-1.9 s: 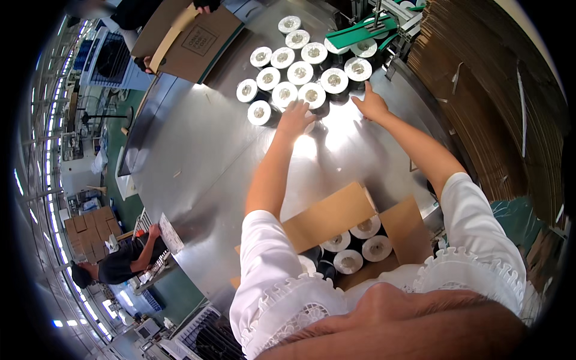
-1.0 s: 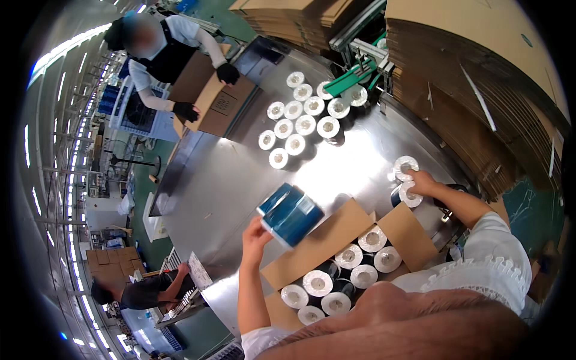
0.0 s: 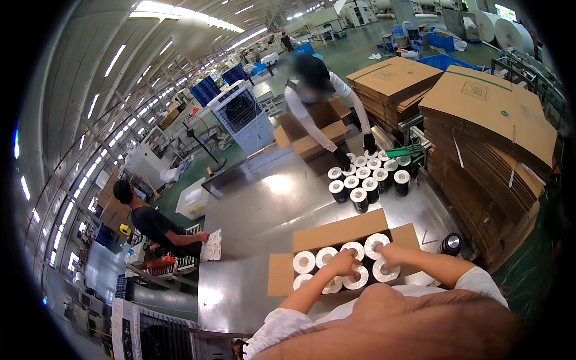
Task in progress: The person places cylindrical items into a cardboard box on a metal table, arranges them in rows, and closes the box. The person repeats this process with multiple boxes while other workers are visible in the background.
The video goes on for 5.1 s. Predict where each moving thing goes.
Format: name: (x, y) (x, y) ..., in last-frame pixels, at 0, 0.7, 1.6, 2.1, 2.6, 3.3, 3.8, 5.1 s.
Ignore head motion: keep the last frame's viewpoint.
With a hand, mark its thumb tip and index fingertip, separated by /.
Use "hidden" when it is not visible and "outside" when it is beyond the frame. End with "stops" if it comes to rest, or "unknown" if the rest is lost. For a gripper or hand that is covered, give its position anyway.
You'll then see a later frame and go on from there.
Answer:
cardboard box: (344, 261) (350, 248) (340, 256) (277, 275) (245, 228) stops
cardboard box: (491, 103) (491, 103) (491, 103) (491, 103) (491, 103) (496, 113) (499, 113) (341, 260)
left hand: (355, 275)/(359, 264) (317, 261)/(312, 249) (341, 223)/(333, 221) (357, 275)/(340, 258) (275, 232)/(258, 220) (427, 119)/(421, 101) (445, 133)/(448, 124) (266, 276)/(264, 272)
right hand: (386, 269)/(378, 251) (361, 255)/(369, 253) (388, 253)/(392, 249) (360, 262)/(358, 264) (408, 278)/(407, 281) (432, 294)/(434, 294) (461, 238)/(465, 230) (415, 224)/(413, 218)

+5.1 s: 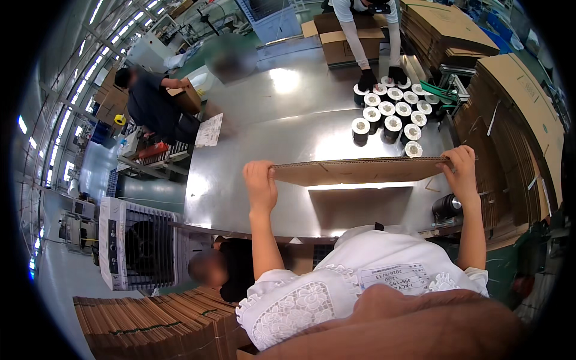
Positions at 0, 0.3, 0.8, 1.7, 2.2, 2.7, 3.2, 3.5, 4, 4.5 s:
cardboard box: (360, 171) (356, 174) (383, 173) (379, 184) (389, 185) (401, 179) (402, 188) (402, 191) (352, 191) (383, 188)
left hand: (273, 170)/(273, 166) (304, 171)/(301, 155) (296, 181)/(304, 180) (343, 196)/(345, 197) (356, 181)/(342, 191) (368, 160)/(372, 151) (379, 159)/(370, 149) (373, 175)/(366, 154) (285, 166)/(282, 151) (296, 196)/(295, 195)
right hand: (445, 165)/(447, 157) (426, 169)/(430, 153) (419, 151)/(427, 147) (378, 191)/(387, 197) (414, 149)/(410, 160) (395, 187)/(404, 197) (397, 193)/(407, 202) (411, 169)/(414, 177) (390, 188)/(397, 194) (392, 170)/(391, 152)

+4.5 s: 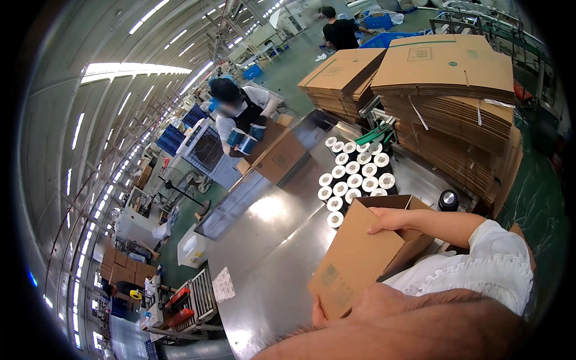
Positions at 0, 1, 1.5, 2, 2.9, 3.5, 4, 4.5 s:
cardboard box: (369, 252) (378, 243) (383, 246) (389, 249) (383, 248) (380, 239) (374, 240) (390, 243)
left hand: (323, 300)/(322, 299) (334, 272)/(329, 271) (324, 270)/(328, 273) (339, 273)/(328, 275) (342, 275)/(333, 265) (316, 251)/(324, 253) (318, 250)/(321, 254) (346, 258)/(341, 256)
right hand: (367, 234)/(360, 221) (371, 239)/(367, 227) (432, 201)/(428, 200) (434, 206)/(440, 200) (434, 229)/(419, 206) (397, 193)/(400, 196) (381, 198)/(389, 199) (386, 223)/(393, 218)

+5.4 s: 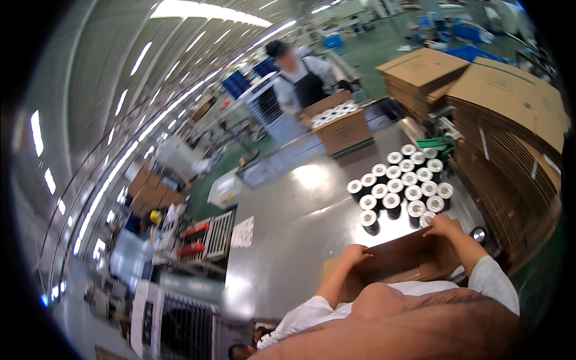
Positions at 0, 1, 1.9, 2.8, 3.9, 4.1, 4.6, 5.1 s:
cardboard box: (400, 261) (388, 258) (390, 260) (394, 250) stops
pair of blue wrapped rolls: hidden hidden hidden (403, 207) (386, 272) (366, 277) (363, 267) (363, 267)
pair of blue wrapped rolls: hidden hidden (432, 211) (432, 211) (422, 209) (404, 259) (383, 263) (383, 263)
pair of blue wrapped rolls: hidden hidden (367, 210) (367, 210) (367, 210) (367, 210) (367, 210) (364, 221)
pair of blue wrapped rolls: hidden hidden hidden (437, 185) (437, 185) (437, 185) (437, 185) (443, 203)
left hand: (372, 256)/(368, 252) (374, 253)/(371, 247) (376, 254)/(373, 247) (408, 230)/(410, 220) (374, 262)/(375, 261) (369, 283)/(368, 277) (374, 216)/(375, 210) (362, 227)/(364, 220)
right hand: (424, 237)/(433, 229) (430, 233)/(435, 223) (432, 234)/(436, 226) (434, 227)/(439, 215) (444, 237)/(434, 218) (409, 274)/(404, 262) (398, 232)/(395, 232) (435, 204)/(453, 197)

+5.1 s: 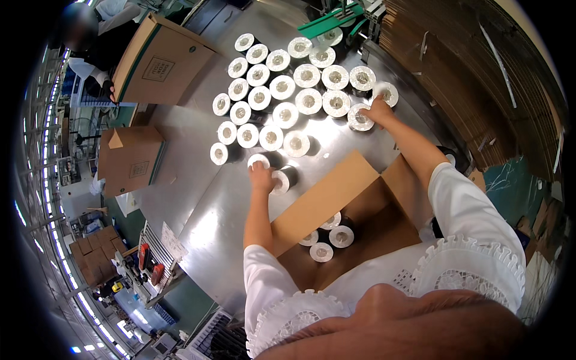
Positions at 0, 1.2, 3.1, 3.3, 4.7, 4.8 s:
pair of blue wrapped rolls: (273, 172) (345, 220) (338, 226) hidden hidden hidden
pair of blue wrapped rolls: (373, 106) (372, 229) (359, 206) stops
pair of blue wrapped rolls: (284, 140) (284, 140) (292, 263) (296, 268) stops
pair of blue wrapped rolls: hidden (330, 125) (318, 252) (325, 244) stops
pair of blue wrapped rolls: hidden hidden (310, 129) (310, 129) (319, 261) (354, 249)
pair of blue wrapped rolls: hidden hidden (353, 78) (353, 78) (399, 120) (378, 156)
left hand: (274, 180)/(271, 169) (353, 223)/(349, 208) (300, 267)/(299, 262) (306, 250)/(307, 239) (293, 251)/(299, 238) (327, 255)/(329, 242)
right hand: (360, 111)/(383, 93) (383, 240)/(371, 224) (329, 254)/(313, 242) (325, 237)/(314, 228) (414, 145)/(416, 108) (408, 169)/(405, 129)

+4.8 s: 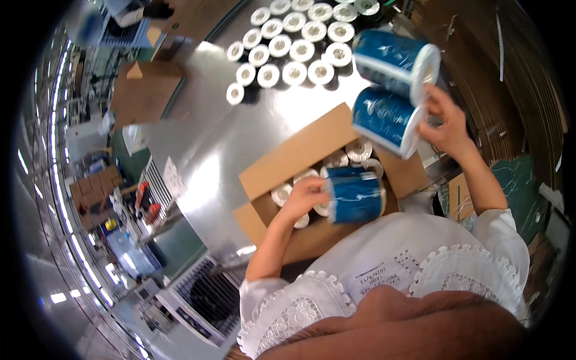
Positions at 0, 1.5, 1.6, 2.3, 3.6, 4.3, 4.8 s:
pair of blue wrapped rolls: (354, 195) (350, 181) (353, 180) (360, 178) (360, 178) (360, 178) hidden
pair of blue wrapped rolls: (394, 93) (378, 169) (382, 168) (388, 161) stops
pair of blue wrapped rolls: hidden (306, 78) (306, 78) (306, 80) (294, 212) stops
pair of blue wrapped rolls: hidden (372, 39) (372, 39) (370, 63) (325, 200) stops
pair of blue wrapped rolls: hidden hidden hidden hidden (280, 66) (281, 76) (356, 200)
pair of blue wrapped rolls: hidden hidden hidden hidden (342, 63) (350, 68) (410, 59)
left hand: (326, 198)/(330, 186) (356, 199)/(356, 184) (358, 196)/(360, 182) (321, 81)/(307, 76) (270, 120)/(267, 114) (291, 72)/(280, 77) (322, 192)/(328, 178)
right hand: (420, 122)/(421, 82) (385, 183)/(376, 166) (387, 182)/(380, 167) (382, 74)/(361, 52) (330, 152)/(323, 139) (355, 79)/(351, 59) (436, 91)/(434, 55)

